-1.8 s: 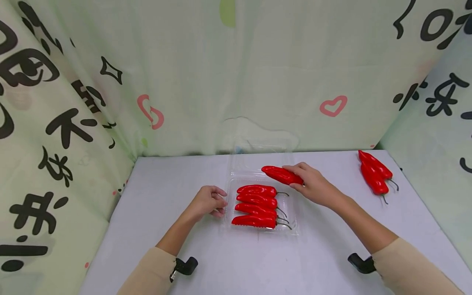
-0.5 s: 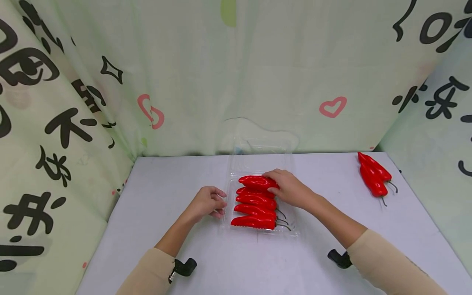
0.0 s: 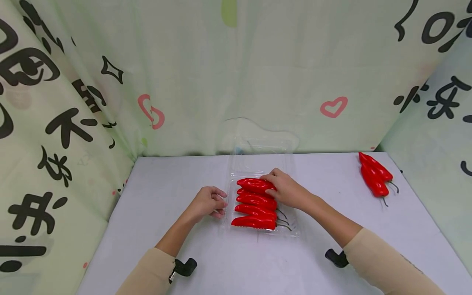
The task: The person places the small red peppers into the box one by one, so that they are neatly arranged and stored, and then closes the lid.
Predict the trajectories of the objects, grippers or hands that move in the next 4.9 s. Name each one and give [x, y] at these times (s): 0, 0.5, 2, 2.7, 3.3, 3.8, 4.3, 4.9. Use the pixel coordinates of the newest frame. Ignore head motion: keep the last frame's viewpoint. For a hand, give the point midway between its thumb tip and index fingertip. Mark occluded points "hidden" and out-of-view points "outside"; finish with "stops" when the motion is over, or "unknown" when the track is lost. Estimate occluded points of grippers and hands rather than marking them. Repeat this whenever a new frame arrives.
right hand: [273, 186] [271, 187] [271, 189] [271, 189] [272, 189] [280, 185] [299, 177] [336, 177]

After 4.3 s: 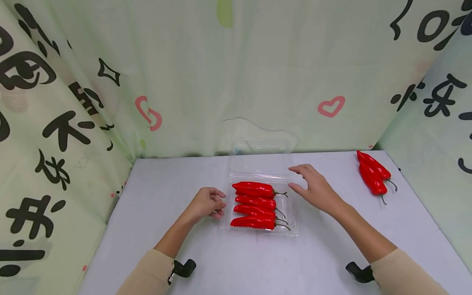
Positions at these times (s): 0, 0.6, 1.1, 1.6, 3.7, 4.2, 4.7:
right hand: [297, 177] [334, 176] [361, 172] [375, 175] unknown

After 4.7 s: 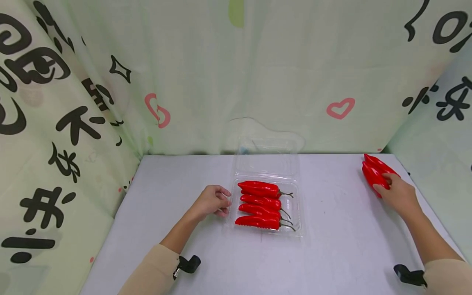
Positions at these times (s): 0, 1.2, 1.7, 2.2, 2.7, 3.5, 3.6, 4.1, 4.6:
small red pepper: [374, 178] [344, 172] [328, 170] [309, 172] [292, 178] [272, 186] [269, 188] [262, 194] [259, 196]
right hand: [387, 183] [355, 177] [338, 174] [321, 174] [304, 180] [285, 187] [283, 189] [276, 194] [272, 197]

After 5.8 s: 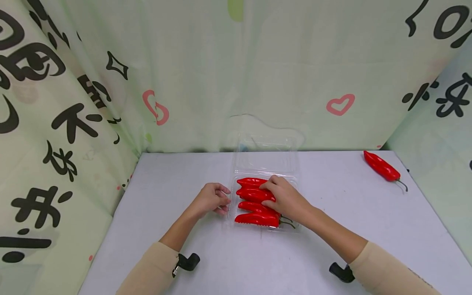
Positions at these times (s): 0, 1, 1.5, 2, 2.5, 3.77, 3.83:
right hand: [271, 196] [270, 196] [272, 196] [279, 190] [302, 182] [360, 165] [363, 164]

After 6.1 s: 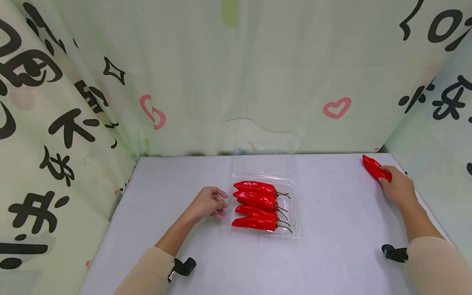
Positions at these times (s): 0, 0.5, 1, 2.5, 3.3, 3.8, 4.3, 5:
small red pepper: hidden hidden [374, 170] [334, 173] [308, 175] [293, 180] [278, 188] [262, 199]

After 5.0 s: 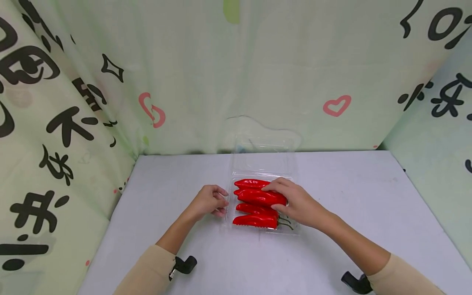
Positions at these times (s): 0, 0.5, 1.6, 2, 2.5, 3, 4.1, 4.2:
small red pepper: [263, 197] [259, 204] [255, 209] stops
right hand: [276, 198] [272, 205] [269, 209] [270, 208] [270, 211] [270, 211] [271, 208] [272, 207]

